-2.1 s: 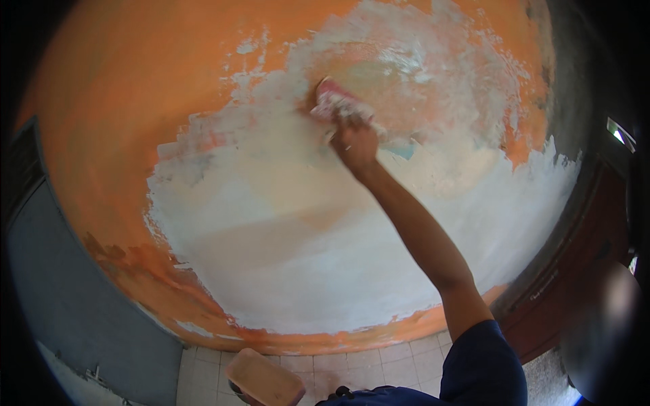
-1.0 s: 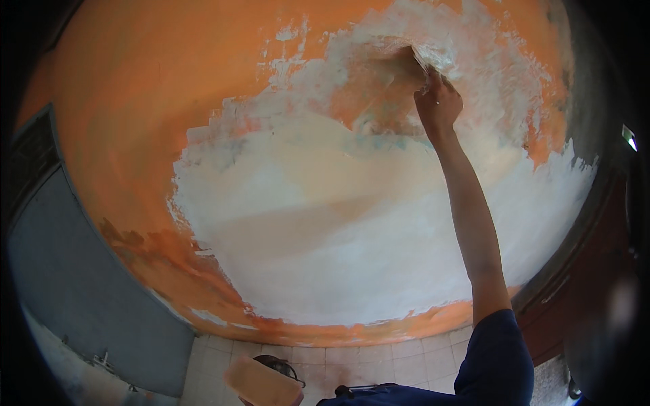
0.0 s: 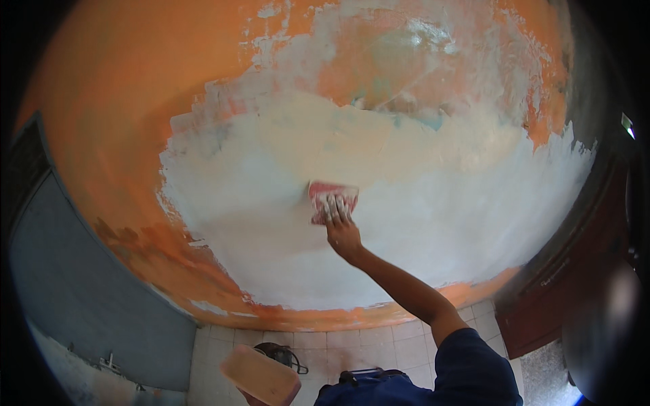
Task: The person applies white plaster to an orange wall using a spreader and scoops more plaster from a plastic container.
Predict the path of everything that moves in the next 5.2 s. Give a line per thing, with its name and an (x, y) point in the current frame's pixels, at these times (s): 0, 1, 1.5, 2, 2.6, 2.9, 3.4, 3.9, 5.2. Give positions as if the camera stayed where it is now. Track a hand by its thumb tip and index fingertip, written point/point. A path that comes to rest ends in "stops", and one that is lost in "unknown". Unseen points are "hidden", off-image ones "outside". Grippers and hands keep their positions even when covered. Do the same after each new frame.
red plaster spreader: (332, 200) (376, 126) (332, 201) (398, 166) (405, 140) (392, 193) (495, 49) (490, 31) (453, 94)
rectangular plastic plaster container: (261, 376) hidden hidden (264, 382) (291, 381) (300, 373) (315, 364) hidden (315, 359)
right hand: (336, 224)/(328, 205) (375, 160)/(373, 132) (340, 225)/(332, 208) (397, 193)/(396, 194) (402, 171)/(400, 158) (404, 218)/(396, 198) (499, 70)/(499, 55) (496, 42)/(496, 33) (455, 127)/(454, 101)

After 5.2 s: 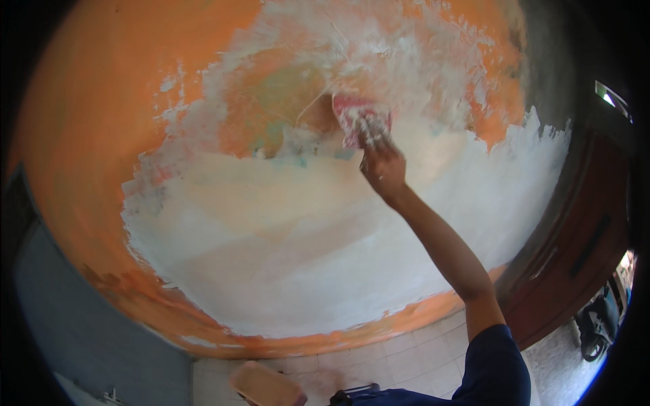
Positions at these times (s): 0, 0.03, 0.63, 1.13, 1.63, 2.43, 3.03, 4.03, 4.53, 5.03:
red plaster spreader: (360, 118) (354, 131) (364, 164) (338, 254) (333, 227) (395, 341) (412, 343) (391, 345) (371, 350) (365, 355)
rectangular plastic plaster container: (268, 386) (268, 387) (267, 397) (269, 394) (270, 399) (336, 377) (374, 366) (377, 362) (372, 368) (368, 370)
left hand: (243, 398)/(256, 376) (243, 398)/(256, 376) (243, 403)/(254, 381) outside/(259, 384) outside/(256, 391) (299, 383)/(315, 366) (346, 364)/(364, 351) (342, 357)/(361, 343) (334, 363)/(356, 349) (332, 364)/(351, 352)
right hand: (369, 153)/(359, 127) (366, 160)/(355, 135) (371, 196)/(363, 168) (346, 270)/(338, 255) (335, 250)/(329, 230) (408, 345)/(401, 334) (428, 343)/(417, 339) (397, 352)/(396, 332) (378, 368)/(376, 334) (370, 371)/(369, 339)

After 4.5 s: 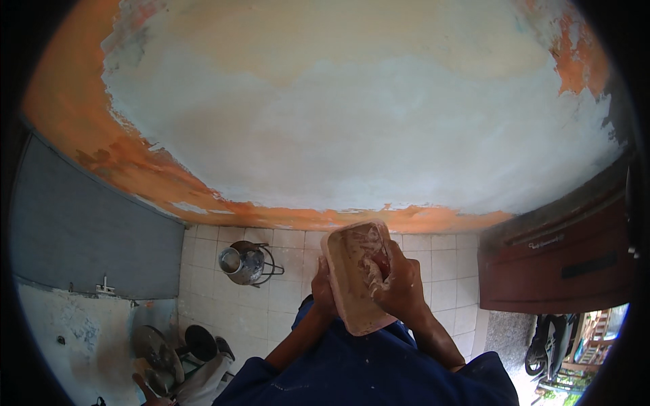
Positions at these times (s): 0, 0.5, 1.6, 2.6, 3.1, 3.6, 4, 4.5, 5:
red plaster spreader: (369, 256) (360, 260) (368, 262) (350, 274) (373, 266) (361, 260) (367, 265) (369, 263) (378, 259)
right hand: (371, 283)/(381, 238) (360, 284)/(371, 241) (373, 282)/(378, 247) (357, 294)/(361, 262) (377, 282)/(382, 257) (363, 270)/(368, 238) (374, 262)/(373, 245) (382, 261)/(382, 246) (391, 256)/(389, 244)

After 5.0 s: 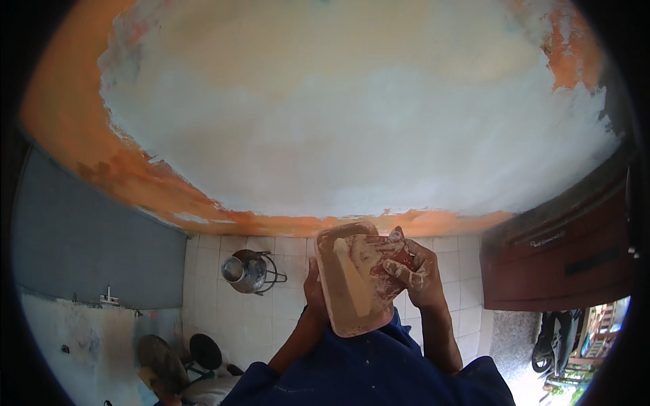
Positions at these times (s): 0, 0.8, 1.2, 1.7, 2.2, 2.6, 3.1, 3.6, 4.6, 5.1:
red plaster spreader: (375, 267) (360, 275) (361, 275) (359, 270) (360, 269) (353, 273) (356, 272) (352, 267) (374, 259) (355, 264)
rectangular plastic plaster container: (355, 284) (350, 283) (343, 282) (347, 279) (353, 280) (352, 282) (347, 276) (345, 276) (353, 270) (347, 273)
right hand: (388, 263)/(386, 251) (372, 300)/(364, 254) (371, 293)/(364, 251) (365, 293)/(359, 246) (369, 287)/(363, 243) (365, 293)/(356, 252) (362, 288)/(356, 252) (358, 289)/(353, 251) (384, 265)/(388, 231) (362, 279)/(365, 244)

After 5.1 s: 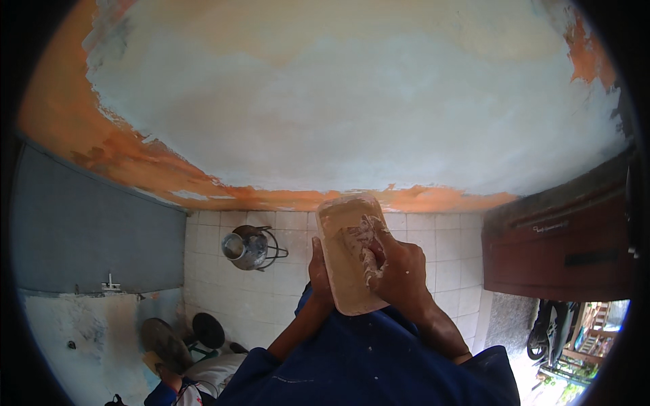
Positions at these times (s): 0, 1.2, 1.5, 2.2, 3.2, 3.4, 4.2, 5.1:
red plaster spreader: (364, 246) (353, 247) (364, 243) (361, 243) (382, 172) (375, 160) hidden hidden
rectangular plastic plaster container: (354, 254) (351, 261) (346, 256) (348, 258) (347, 211) (340, 207) (300, 195) (239, 223)
left hand: (315, 240)/(349, 227) (309, 243)/(340, 228) (305, 242)/(337, 223) (303, 246)/(338, 224) (299, 208)/(333, 187) (290, 208)/(322, 183) (253, 205)/(287, 179) (220, 231)/(232, 203)
right hand: (371, 262)/(374, 224) (351, 266)/(363, 227) (367, 267)/(378, 223) (364, 262)/(380, 221) (414, 190)/(392, 166) (410, 175)/(387, 151) unknown

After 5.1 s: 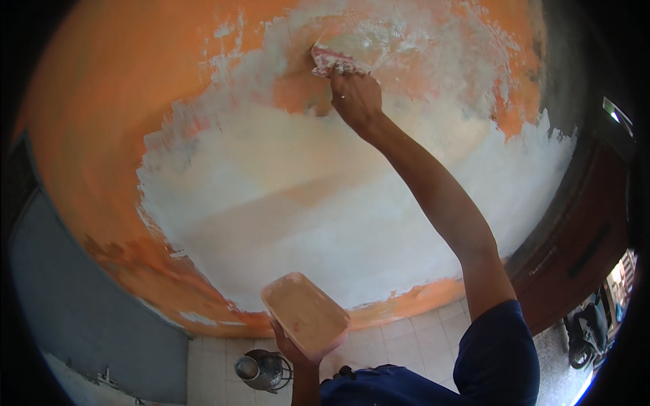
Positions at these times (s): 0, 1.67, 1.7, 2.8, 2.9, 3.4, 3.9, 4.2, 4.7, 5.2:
red plaster spreader: (336, 61) (339, 114) (344, 108) (385, 25) (386, 23) (364, 43) (326, 125) (361, 92) (317, 213) (356, 174)
rectangular plastic plaster container: (306, 316) (296, 337) (298, 338) (279, 355) (280, 355) (290, 350) (286, 354) (282, 358) stops
left hand: (293, 321)/(296, 303) (268, 338)/(293, 320) (268, 339)/(292, 320) (252, 362)/(270, 339) (253, 362)/(270, 339) (262, 351)/(281, 332) (259, 358)/(279, 339) (257, 363)/(275, 344) (250, 370)/(266, 350) (252, 367)/(268, 346)
right hand: (343, 86)/(334, 77) (367, 134)/(356, 118) (372, 133)/(361, 115) (404, 42)/(397, 26) (408, 41)/(398, 27) (392, 65)/(377, 45) (334, 139)/(326, 127) (360, 131)/(360, 102) (323, 232)/(319, 212) (358, 194)/(356, 177)

